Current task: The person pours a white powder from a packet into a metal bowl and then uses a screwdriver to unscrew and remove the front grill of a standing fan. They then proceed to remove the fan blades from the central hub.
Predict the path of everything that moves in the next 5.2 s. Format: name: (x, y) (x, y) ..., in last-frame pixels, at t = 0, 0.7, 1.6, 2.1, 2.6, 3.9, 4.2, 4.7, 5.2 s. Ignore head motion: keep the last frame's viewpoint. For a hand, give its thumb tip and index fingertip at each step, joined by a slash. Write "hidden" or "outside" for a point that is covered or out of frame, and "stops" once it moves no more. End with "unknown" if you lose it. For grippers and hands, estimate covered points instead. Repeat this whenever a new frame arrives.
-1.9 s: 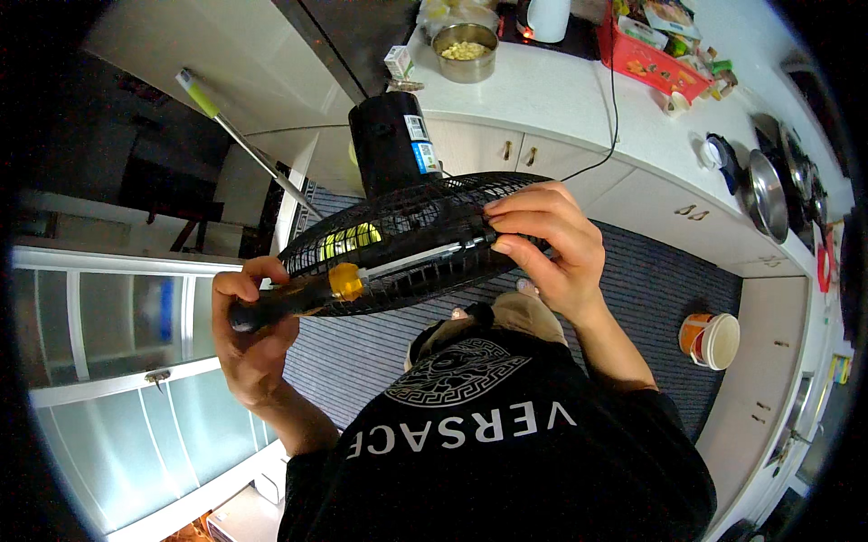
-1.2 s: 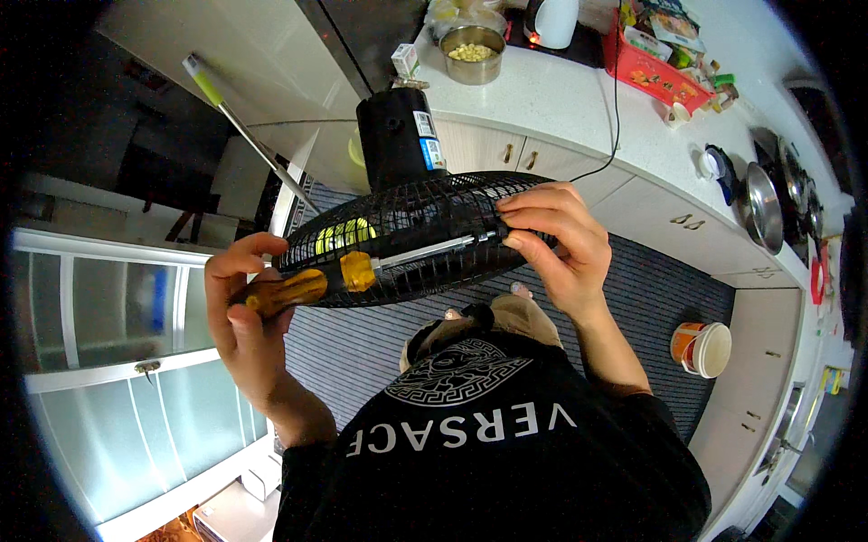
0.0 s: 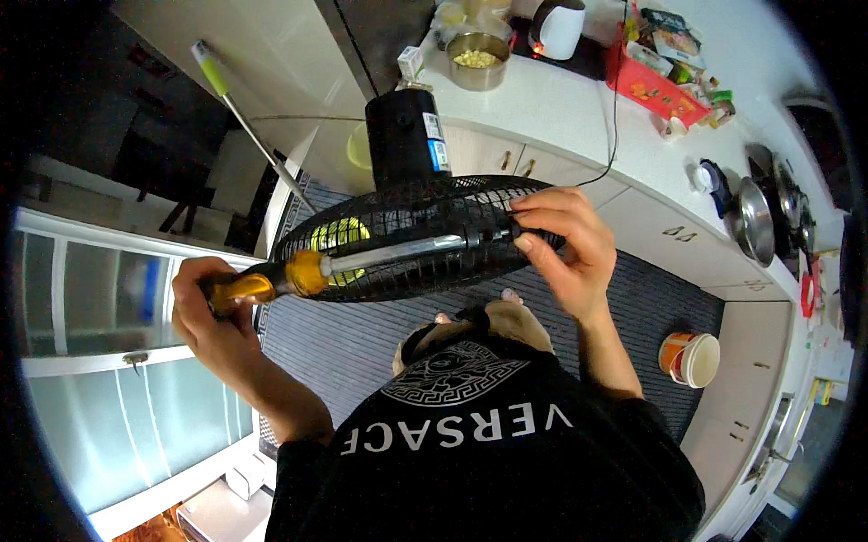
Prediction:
yellow and black screwdriver: (323, 268) (669, 239) (618, 142) stops
round wire front fan grill: (429, 276) (429, 276) (429, 276) (429, 276) (429, 276) (449, 277) (450, 277) (435, 282) (425, 285)
black plastic grill retaining ring: (423, 234) (436, 252) (436, 252) (436, 252) (439, 250) (448, 240) (447, 243) stops
left hand: (207, 269)/(215, 264) (622, 288)/(616, 212) (253, 411)/(230, 386) (332, 298)/(314, 259) (350, 274)/(337, 250) (357, 269)/(347, 248) (356, 272)/(344, 251) (350, 276)/(340, 250) (360, 279)/(353, 263)
right hand: (516, 241)/(525, 214) (635, 260)/(629, 243) (615, 159)/(619, 163) (629, 161)/(637, 154) (593, 230)/(596, 208) (541, 246)/(520, 250) (558, 232)/(544, 214) (579, 225)/(578, 193) (587, 217)/(585, 199)

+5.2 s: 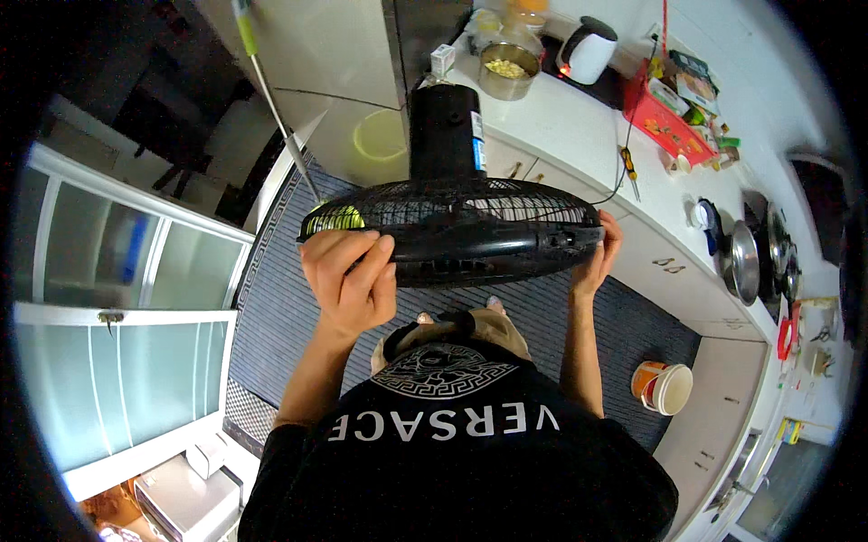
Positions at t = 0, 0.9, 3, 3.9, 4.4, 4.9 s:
round wire front fan grill: (461, 271) (483, 247) (723, 416) (722, 504) (704, 519) (699, 519)
black plastic grill retaining ring: (458, 245) (511, 249) (667, 481) outside outside outside
left hand: (390, 256)/(390, 238) (456, 247)/(451, 224) (721, 399)/(722, 395) (720, 495)/(723, 495) (707, 507)/(708, 509) (700, 507)/(700, 509)
right hand: (599, 235)/(599, 218) (594, 215)/(604, 200) (675, 512)/(665, 519) outside outside outside

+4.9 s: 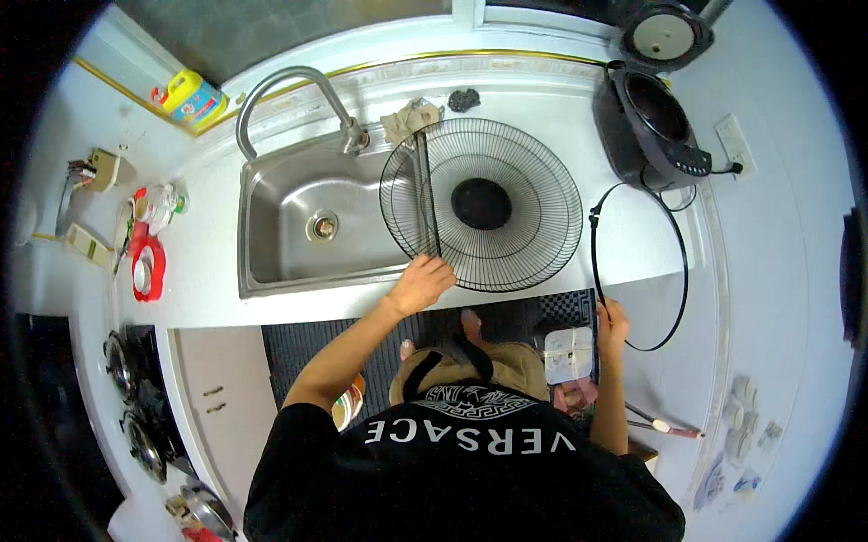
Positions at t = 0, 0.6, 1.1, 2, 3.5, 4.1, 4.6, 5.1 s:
black plastic grill retaining ring: (639, 266) (562, 208) (498, 181) hidden hidden hidden hidden hidden
left hand: (440, 279)/(445, 276) (437, 287)/(441, 275) (371, 492)/(366, 489) outside outside outside outside outside
right hand: (600, 301)/(600, 293) (510, 217)/(509, 207) (466, 231)/(472, 214) (278, 539)/(275, 533) outside outside outside outside

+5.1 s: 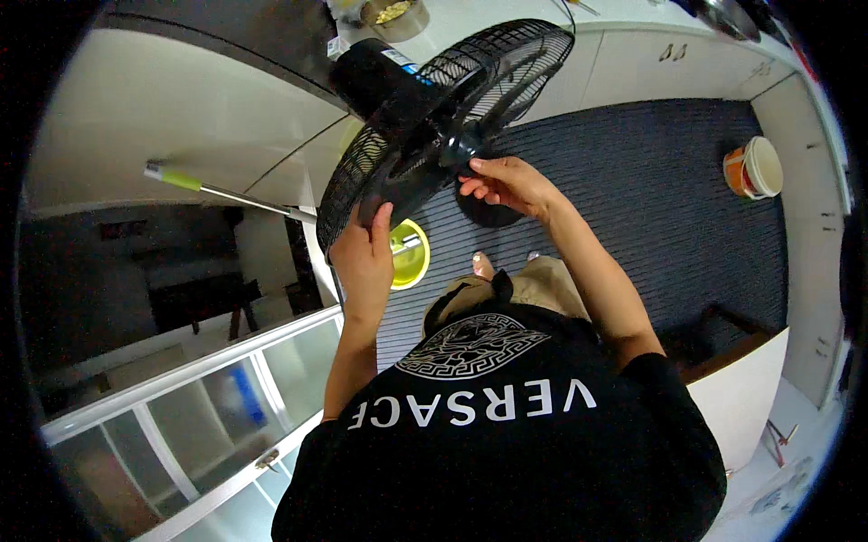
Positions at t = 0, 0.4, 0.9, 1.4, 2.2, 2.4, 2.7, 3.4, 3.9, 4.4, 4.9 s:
left hand: (387, 206)/(381, 206) (386, 204)/(382, 209) (381, 198)/(376, 205) (382, 201)/(376, 200) (375, 211)/(374, 206) (375, 214)/(374, 209) (374, 208)/(374, 209) (369, 199)/(372, 207) (371, 202)/(374, 206) (375, 199)/(376, 213) (368, 198)/(369, 203)
right hand: (475, 159)/(465, 176) (464, 166)/(468, 177) (476, 151)/(464, 175) (471, 155)/(461, 177) (471, 151)/(458, 178) (468, 154)/(466, 173) (460, 172)/(484, 155) (460, 164)/(475, 156) (456, 155)/(468, 166) (456, 165)/(477, 163) (463, 149)/(453, 171)

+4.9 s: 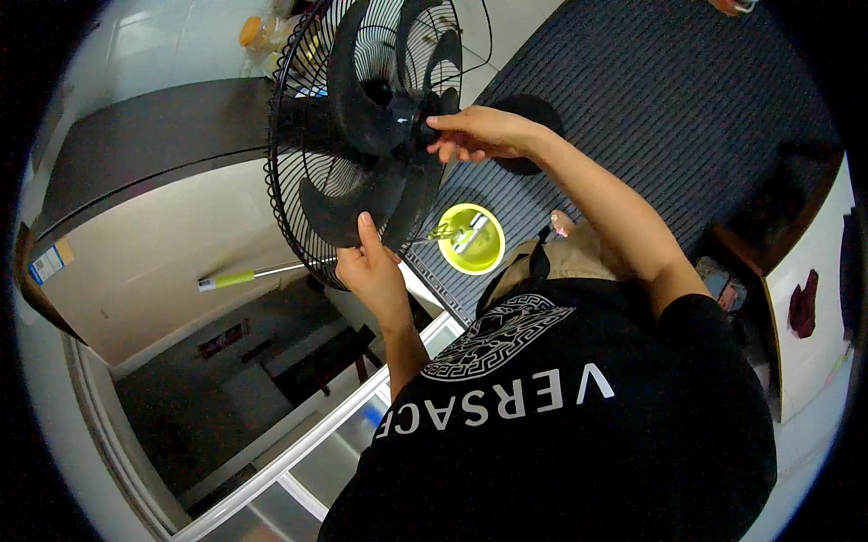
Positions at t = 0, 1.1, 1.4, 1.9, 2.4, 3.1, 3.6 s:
black fan blades: (404, 122) (409, 123) (401, 125) (400, 125) (404, 126) (396, 132) (386, 134)
left hand: (364, 214)/(372, 217) (361, 212)/(368, 216) (359, 210)/(367, 215) (358, 212)/(371, 223) (354, 214)/(365, 226) (344, 219)/(353, 222) (341, 230)/(352, 245)
right hand: (428, 121)/(438, 144) (425, 130)/(440, 141) (423, 131)/(443, 122) (427, 144)/(448, 136) (425, 128)/(434, 153) (428, 155)/(433, 120) (422, 157)/(430, 120)

